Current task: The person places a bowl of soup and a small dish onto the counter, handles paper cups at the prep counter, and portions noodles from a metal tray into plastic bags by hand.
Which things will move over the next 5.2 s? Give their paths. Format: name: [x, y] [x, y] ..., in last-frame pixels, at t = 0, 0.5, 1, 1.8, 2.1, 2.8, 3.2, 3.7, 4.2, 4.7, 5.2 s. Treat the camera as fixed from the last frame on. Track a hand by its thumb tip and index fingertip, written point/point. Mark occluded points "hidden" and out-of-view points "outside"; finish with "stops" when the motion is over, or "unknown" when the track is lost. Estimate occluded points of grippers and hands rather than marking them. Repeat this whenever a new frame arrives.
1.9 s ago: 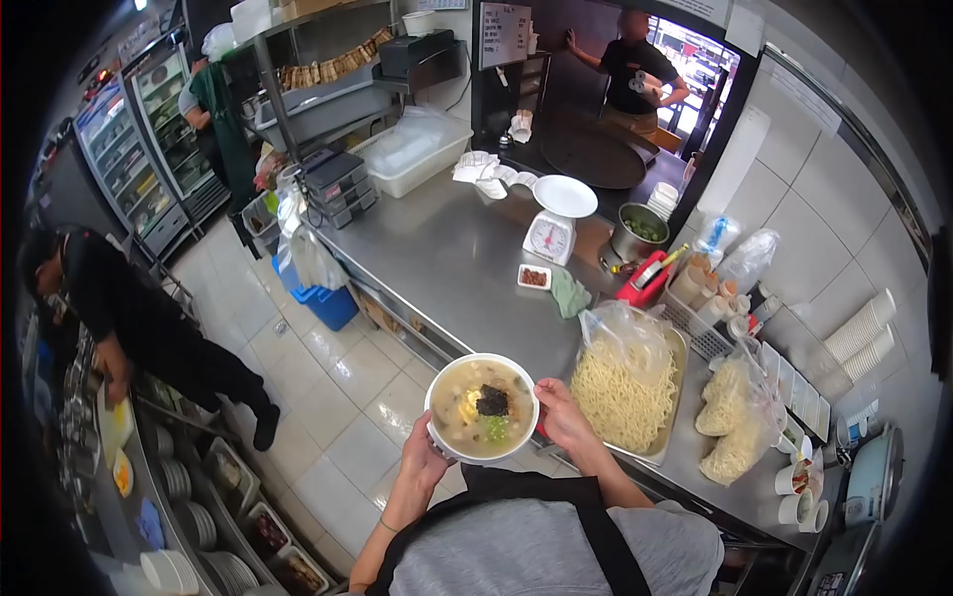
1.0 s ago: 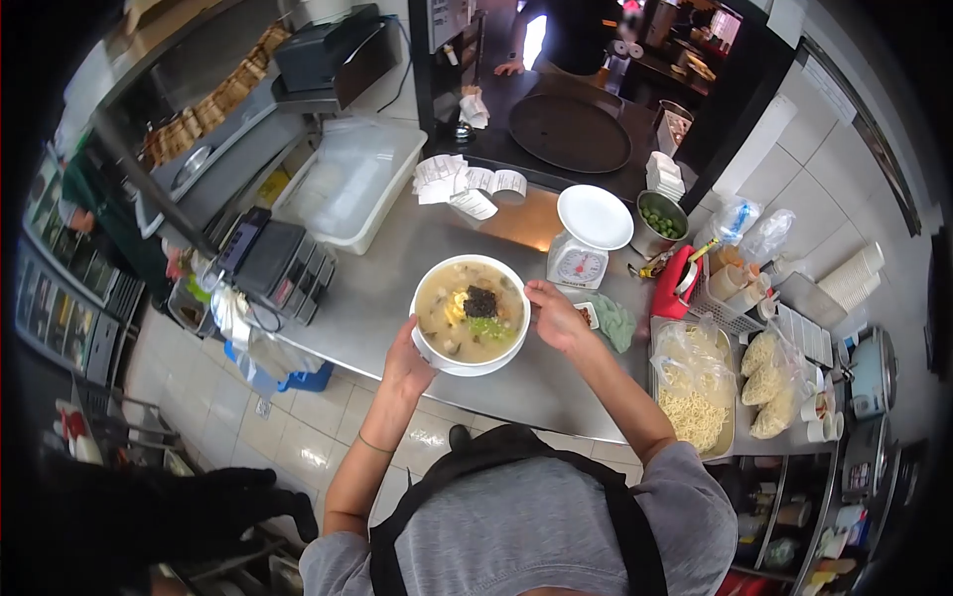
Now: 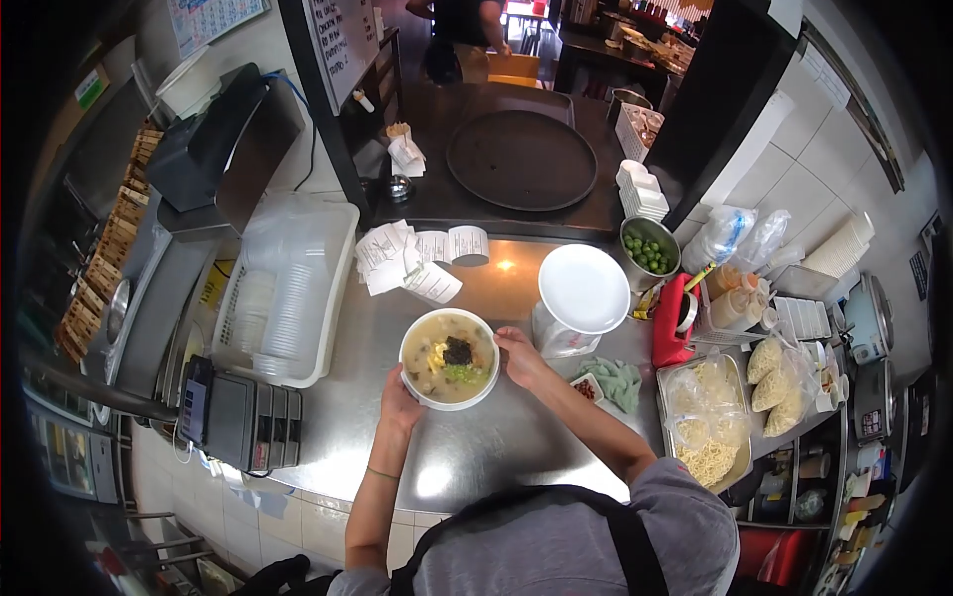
white bowl of soup on a saucer: [448, 359] [447, 358] [447, 358] [447, 358] [447, 358] [448, 358] [448, 356] [455, 296] [476, 199] [480, 182] [481, 183]
round dark serving tray: [521, 159] [521, 159] [520, 163] [524, 115] [525, 124] stops
left hand: [400, 363]/[421, 360] [370, 389]/[368, 382] [376, 395]/[357, 386] [381, 392]/[361, 381] [380, 391]/[367, 381] [429, 405]/[412, 394] [429, 398]/[412, 387] [422, 331]/[410, 323] [439, 212]/[444, 217] [445, 184]/[452, 195] [421, 168]/[397, 160]
right hand: [493, 337]/[497, 333] [535, 253]/[526, 263] [577, 185]/[586, 197] [543, 122]/[530, 131] [526, 155]/[528, 166] [452, 306]/[448, 308] [457, 309]/[451, 305] [473, 246]/[470, 244] [502, 165]/[507, 165] [508, 159]/[515, 163] [545, 127]/[541, 128]

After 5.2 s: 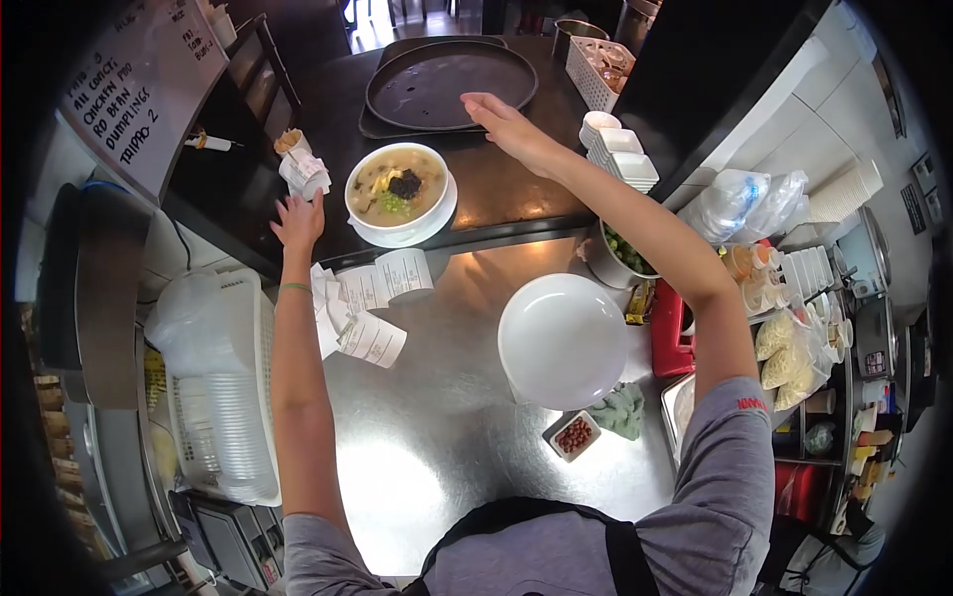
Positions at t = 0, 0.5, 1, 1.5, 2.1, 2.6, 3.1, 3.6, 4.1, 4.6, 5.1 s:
small square dish of peanuts: [572, 435] [572, 435] [572, 435] [562, 449] [584, 483] [590, 217] [488, 180] [496, 179] stops
white paper order ticket: hidden hidden hidden hidden hidden hidden hidden hidden hidden [833, 20] [269, 309]
left hand: [319, 191]/[289, 187] [358, 155]/[340, 177] [428, 450]/[394, 439] [419, 463]/[380, 452] [418, 461]/[379, 449] [415, 459]/[379, 447] [420, 458]/[385, 444] [420, 462]/[396, 448] [420, 459]/[401, 449] [422, 462]/[401, 454] [413, 512]/[402, 496]
right hand: [469, 103]/[464, 101] [814, 172]/[744, 121] [670, 421]/[679, 393] [557, 472]/[579, 432] [574, 509]/[589, 462] [582, 266]/[580, 175] [483, 212]/[485, 161] unknown

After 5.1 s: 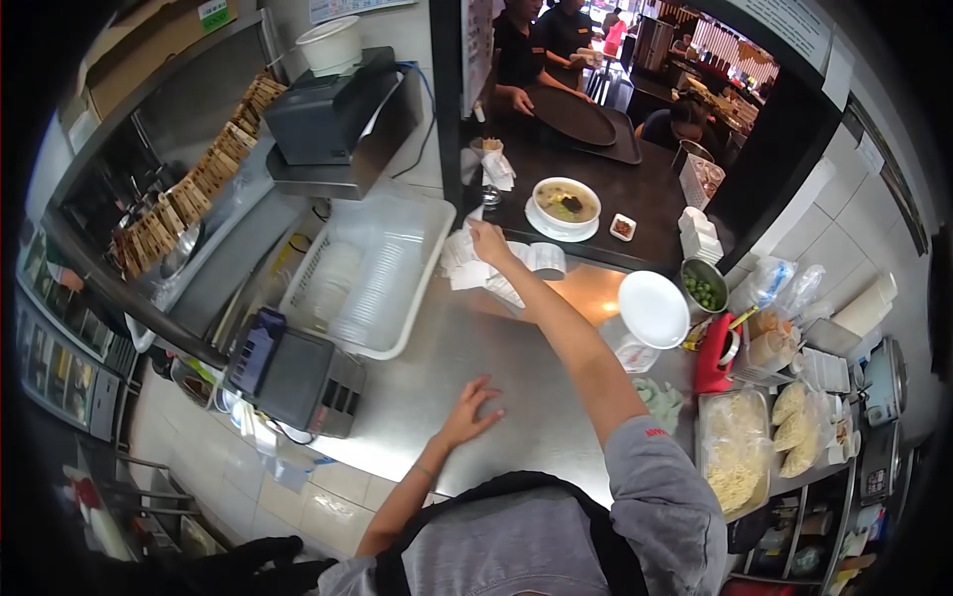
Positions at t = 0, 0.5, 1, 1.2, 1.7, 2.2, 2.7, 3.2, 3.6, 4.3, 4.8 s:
white paper order ticket: [474, 223] [470, 245] [471, 255] [471, 255] [471, 255] [471, 255] [471, 255] hidden hidden hidden hidden
green cleaning cloth: [658, 402] [658, 402] [658, 402] [658, 402] [638, 418] [580, 474] [661, 437] [648, 445] stops
left hand: [499, 412]/[498, 395] [409, 210]/[401, 202] [379, 190]/[368, 181] [366, 181]/[357, 176] [358, 178]/[361, 176] [568, 483]/[590, 469] [646, 469]/[664, 447] [637, 584]/[636, 577] [678, 576]/[680, 576] [749, 544]/[755, 537] [800, 517]/[798, 510]
right hand: [472, 230]/[465, 221] [476, 244]/[471, 235] [518, 359]/[522, 358] [620, 407]/[622, 400] [624, 422]/[630, 419] [591, 495]/[599, 494] [677, 530]/[703, 505] [707, 579]/[733, 560] [741, 563]/[753, 547] [811, 496]/[818, 485] [834, 457]/[848, 445]

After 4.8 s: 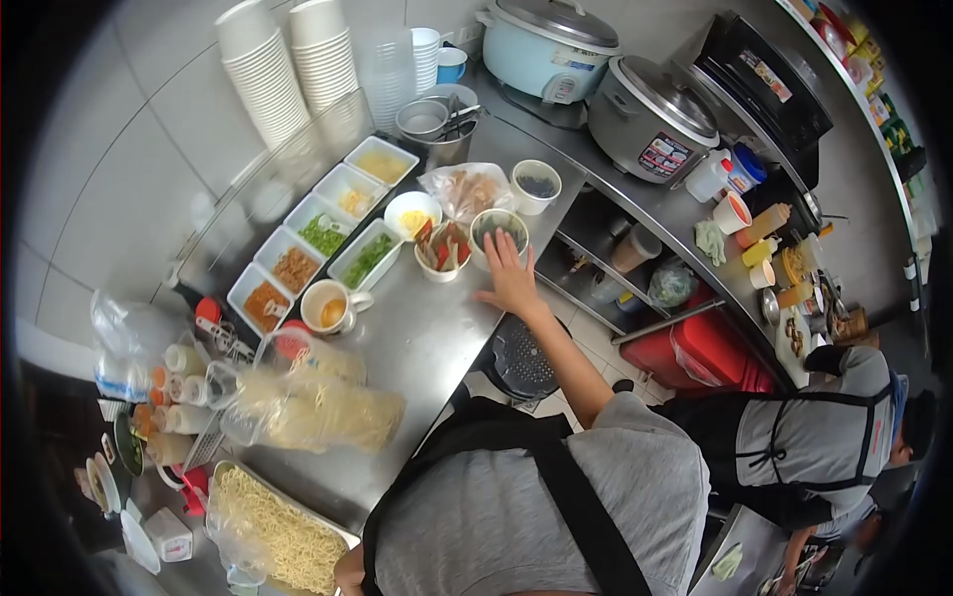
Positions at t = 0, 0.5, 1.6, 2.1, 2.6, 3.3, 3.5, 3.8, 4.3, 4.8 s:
white paper cup with dark contents: [535, 185] [532, 176] [246, 172] [251, 194] [246, 178] stops
white paper cup with plastic-covered dark contents: [497, 235] [497, 235] [497, 235] [497, 235] [497, 235] [511, 224] [451, 144] [231, 136] [232, 160] [232, 160]
left hand: [406, 556]/[413, 523] [262, 293]/[245, 261] [233, 225]/[231, 222] [238, 230]/[234, 225] [228, 225]/[226, 217] [226, 225]/[225, 216] [230, 222]/[229, 220] [232, 225]/[231, 222] [229, 223]/[229, 220] [226, 219]/[225, 214]
right hand: [475, 290]/[487, 239] [533, 199]/[537, 184] [246, 184]/[236, 177] [264, 192]/[236, 191] [246, 176]/[238, 162] [509, 249]/[509, 194] [442, 175]/[457, 103] [239, 170]/[215, 118] [238, 173]/[229, 123] [442, 280]/[431, 226]

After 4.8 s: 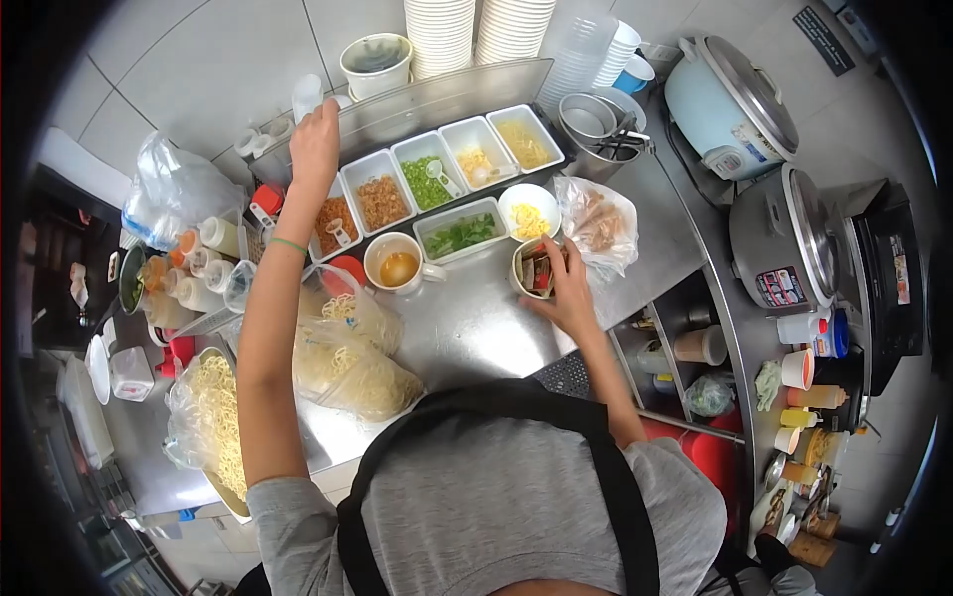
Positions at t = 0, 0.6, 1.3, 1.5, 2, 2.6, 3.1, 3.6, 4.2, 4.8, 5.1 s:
green cleaning cloth: [176, 449] [176, 449] [176, 449] [176, 449] [176, 449] [176, 449] [176, 449] [176, 449] [160, 469] [152, 501] [152, 501]
white paper cup of sachets: [538, 268] [444, 89] [357, 33] stops
left hand: [329, 119]/[330, 114] [332, 126]/[332, 122] [334, 113]/[332, 102] [348, 132]/[340, 102] [276, 495]/[266, 485] [217, 492]/[192, 481] [226, 481]/[203, 474] [239, 519]/[226, 509] [189, 461]/[181, 456] [133, 380]/[111, 395] [145, 394]/[128, 410]
right hand: [527, 302]/[547, 243] [436, 121]/[471, 42] [329, 39]/outside [354, 30]/outside [347, 407]/[330, 381] [222, 463]/[191, 435] [221, 466]/[213, 444] [196, 462]/[184, 423] [243, 451]/[226, 428] [240, 468]/[219, 444] [226, 470]/[213, 446]

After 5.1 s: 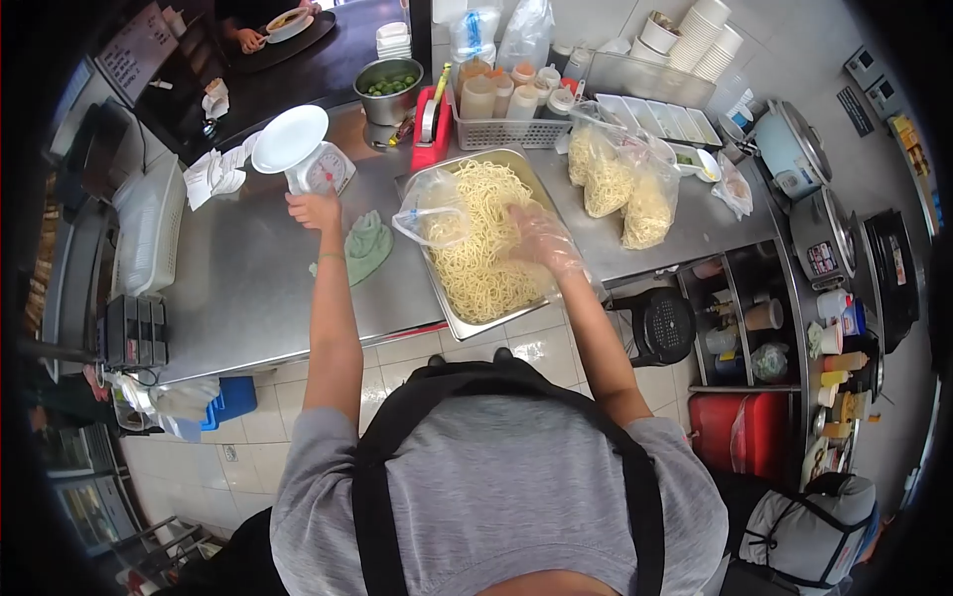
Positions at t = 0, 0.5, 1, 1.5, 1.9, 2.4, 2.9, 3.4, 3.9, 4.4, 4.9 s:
white kitchen scale: [307, 158] [313, 156] [313, 156] [313, 156] [313, 156] [313, 156] [318, 166] stops
clear plastic bag with blue print: [432, 210] [430, 202] [445, 178] [333, 189] [399, 197] [489, 234] [489, 235] [482, 232] [450, 245] [356, 243] [376, 231]
left hand: [332, 185]/[286, 196] [440, 223]/[443, 208] [467, 193]/[457, 149] [352, 176]/[310, 169] [426, 190]/[403, 164] [402, 188]/[406, 181] [311, 169]/[313, 145] [437, 256]/[443, 233] [418, 255]/[413, 234] [334, 280]/[342, 262] [357, 269]/[361, 255]
right hand: [510, 243]/[514, 211] [444, 211]/[453, 211] [515, 233]/[515, 217] [511, 250]/[519, 226] [515, 244]/[523, 211] [514, 215]/[527, 180] [523, 212]/[535, 178] [508, 209]/[516, 174] [497, 215]/[501, 168] [512, 247]/[500, 226] [499, 234]/[486, 199]

